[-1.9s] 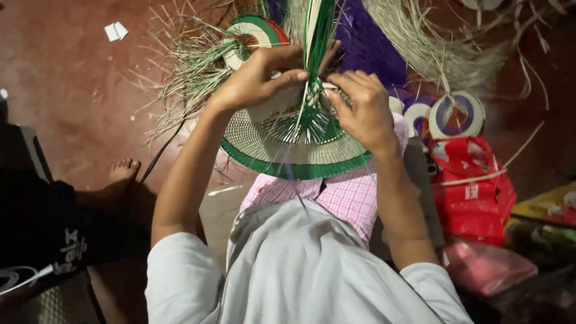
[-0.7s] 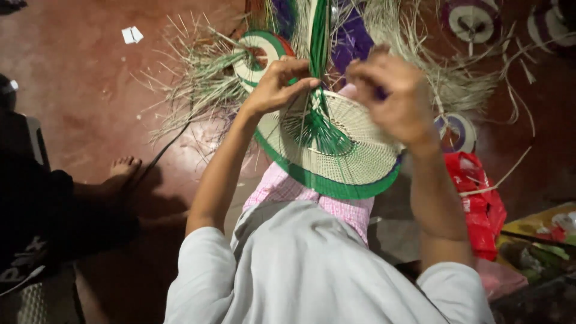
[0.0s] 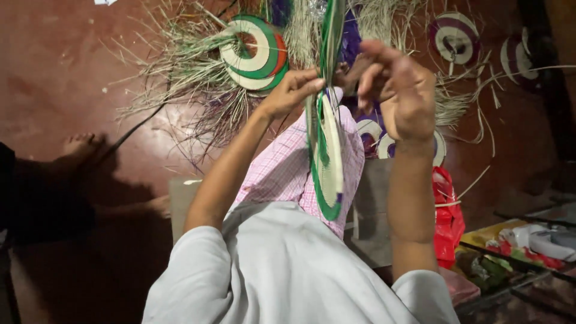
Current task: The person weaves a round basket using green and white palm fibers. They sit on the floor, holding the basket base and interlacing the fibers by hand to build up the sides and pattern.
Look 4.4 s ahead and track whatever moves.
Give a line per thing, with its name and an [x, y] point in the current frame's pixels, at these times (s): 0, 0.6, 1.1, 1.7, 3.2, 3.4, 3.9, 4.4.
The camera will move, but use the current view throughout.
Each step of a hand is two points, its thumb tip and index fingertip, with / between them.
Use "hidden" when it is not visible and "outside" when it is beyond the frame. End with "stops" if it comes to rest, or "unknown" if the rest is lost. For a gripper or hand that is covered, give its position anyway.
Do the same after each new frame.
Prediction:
green and white woven basket base with fiber stem: [326, 153] [320, 153] [329, 156] [332, 160] [315, 154] [313, 154] [308, 152] [306, 137]
left hand: [321, 86]/[332, 72] [330, 91]/[341, 80] [339, 92]/[345, 75] [353, 98]/[358, 89] [335, 100]/[326, 105] [332, 104]/[333, 104] [328, 99]/[334, 100] [331, 94]/[331, 99]
right hand: [397, 62]/[368, 43] [340, 109]/[339, 107] [369, 104]/[366, 101] [366, 111]/[361, 106] [341, 113]/[340, 114] [335, 115]/[336, 116] [331, 119]/[331, 117] [365, 106]/[370, 80]

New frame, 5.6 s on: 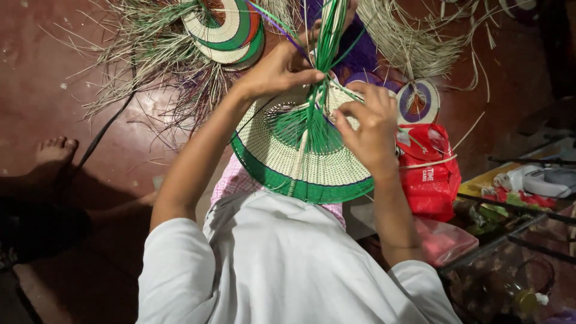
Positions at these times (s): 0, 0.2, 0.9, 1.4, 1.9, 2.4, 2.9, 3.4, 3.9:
green and white woven basket base with fiber stem: [306, 140] [313, 138] [296, 138] [276, 146] [273, 134] [261, 126] [248, 104] [233, 88] [219, 61]
left hand: [327, 79]/[326, 27] [334, 77]/[325, 26] [323, 62]/[329, 29] [296, 84]/[308, 63] [266, 71]/[287, 62] [242, 44]/[250, 31] [176, 15]/[178, 20] [142, 15]/[152, 35] [129, 6]/[137, 12]
right hand: [336, 109]/[341, 110] [375, 108]/[367, 97] [312, 193]/[303, 136] [301, 129]/[295, 115] [297, 130]/[295, 125] [316, 136]/[311, 128] [361, 123]/[356, 116] [336, 44]/[331, 41] [290, 17]/[290, 14]

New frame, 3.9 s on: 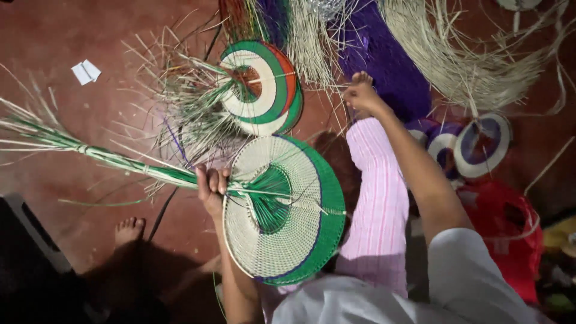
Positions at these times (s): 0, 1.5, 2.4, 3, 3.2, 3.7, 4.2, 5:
green and white woven basket base with fiber stem: [283, 209] [275, 148] [265, 171] [278, 163] [279, 172] [293, 247] [263, 228] [195, 241]
thin pale palm fiber strand: hidden hidden hidden [290, 55] [290, 74] [187, 143] hidden hidden
left hand: [197, 169]/[205, 174] [218, 142]/[224, 150] [201, 178]/[204, 171] [218, 146]/[217, 147] [217, 146]/[220, 164] [255, 201]/[254, 196] [219, 223]/[218, 231] [164, 223]/[154, 231]
right hand: [345, 97]/[344, 93] [293, 79]/[291, 75] [289, 64]/[286, 61] [306, 84]/[302, 84] [314, 113]/[314, 116] [298, 208]/[291, 205] [290, 318]/[276, 304] [381, 235]/[381, 231]

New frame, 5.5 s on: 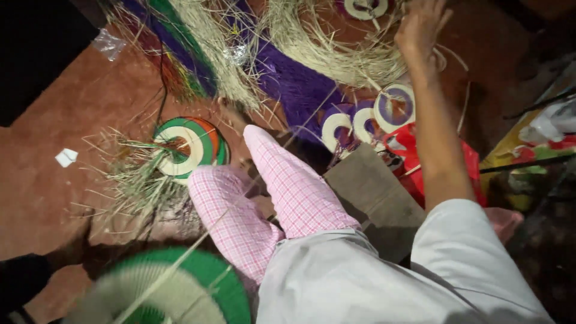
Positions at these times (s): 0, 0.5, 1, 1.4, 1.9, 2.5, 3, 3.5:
green and white woven basket base with fiber stem: [175, 252] [214, 242] [250, 213] [200, 253] [244, 232] [238, 242] [239, 228] [238, 235]
thin pale palm fiber strand: [265, 167] [269, 154] [273, 140] [276, 127] [237, 153] [206, 169] [246, 141] [230, 158]
right hand: [396, 24]/[402, 6] [184, 274]/[161, 263] [262, 140]/[262, 139] [413, 57]/[422, 52] [238, 172]/[225, 145] [208, 175]/[207, 176] [287, 114]/[285, 108] [243, 157]/[238, 153]

